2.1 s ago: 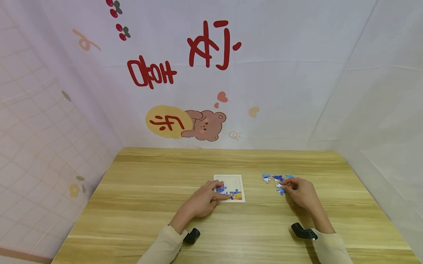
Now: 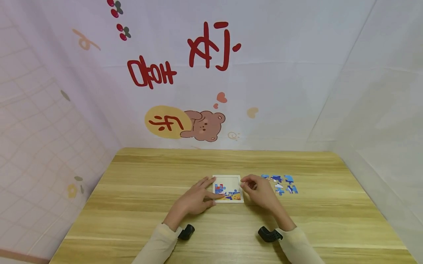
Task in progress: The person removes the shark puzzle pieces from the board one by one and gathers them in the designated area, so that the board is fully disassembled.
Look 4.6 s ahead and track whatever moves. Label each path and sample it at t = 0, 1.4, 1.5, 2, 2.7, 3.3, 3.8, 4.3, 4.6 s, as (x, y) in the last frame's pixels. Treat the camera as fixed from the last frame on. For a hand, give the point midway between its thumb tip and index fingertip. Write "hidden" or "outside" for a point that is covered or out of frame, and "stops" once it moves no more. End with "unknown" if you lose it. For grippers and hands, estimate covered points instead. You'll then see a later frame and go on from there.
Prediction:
pink and blue puzzle piece: (220, 188) (220, 189) (220, 188) (220, 186) (232, 184) (253, 181) (268, 186) stops
right hand: (241, 186) (222, 189) (222, 188) (223, 189) (235, 186) (258, 182) (272, 186) stops

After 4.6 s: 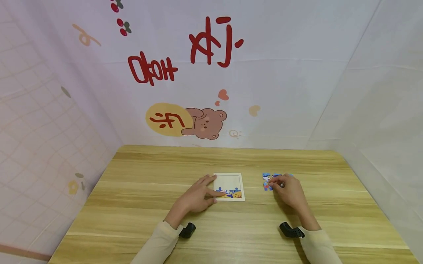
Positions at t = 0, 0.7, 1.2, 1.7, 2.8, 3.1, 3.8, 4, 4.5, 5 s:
orange and blue corner puzzle piece: (237, 194) (237, 194) (237, 194) (237, 194) (238, 194) (239, 193) (238, 193) (240, 193) (255, 188) (273, 190)
right hand: (271, 185) (273, 183) (263, 182) (247, 190) (239, 196) (239, 196) (241, 194) (242, 194) (257, 188) (277, 190)

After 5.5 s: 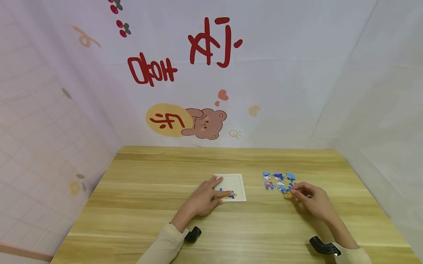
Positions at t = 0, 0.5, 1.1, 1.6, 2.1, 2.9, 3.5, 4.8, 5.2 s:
orange and blue corner puzzle piece: (288, 193) (298, 198) stops
right hand: (293, 192) (302, 197) (302, 199) (295, 193) (276, 191) (244, 191) (233, 197) (235, 195) (244, 196)

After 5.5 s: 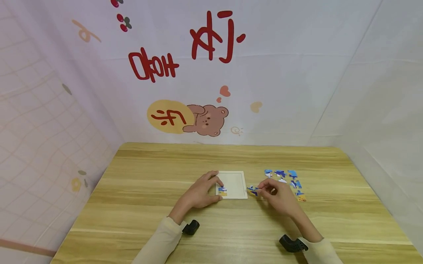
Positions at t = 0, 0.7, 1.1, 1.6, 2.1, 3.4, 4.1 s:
dark blue and yellow edge puzzle piece: (252, 191) (280, 194) (282, 194) (286, 195) (286, 195) hidden (286, 196)
right hand: (259, 192) (286, 193) (290, 194) (292, 194) (292, 194) (255, 190) (229, 190)

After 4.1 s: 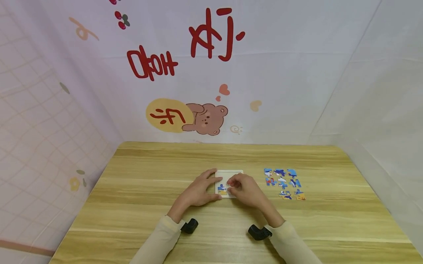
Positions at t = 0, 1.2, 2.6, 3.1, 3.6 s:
light blue and yellow corner puzzle piece: (222, 190) (226, 188) (268, 192) (272, 193) (274, 193)
right hand: (228, 189) (228, 189) (271, 194) (276, 195) (277, 194)

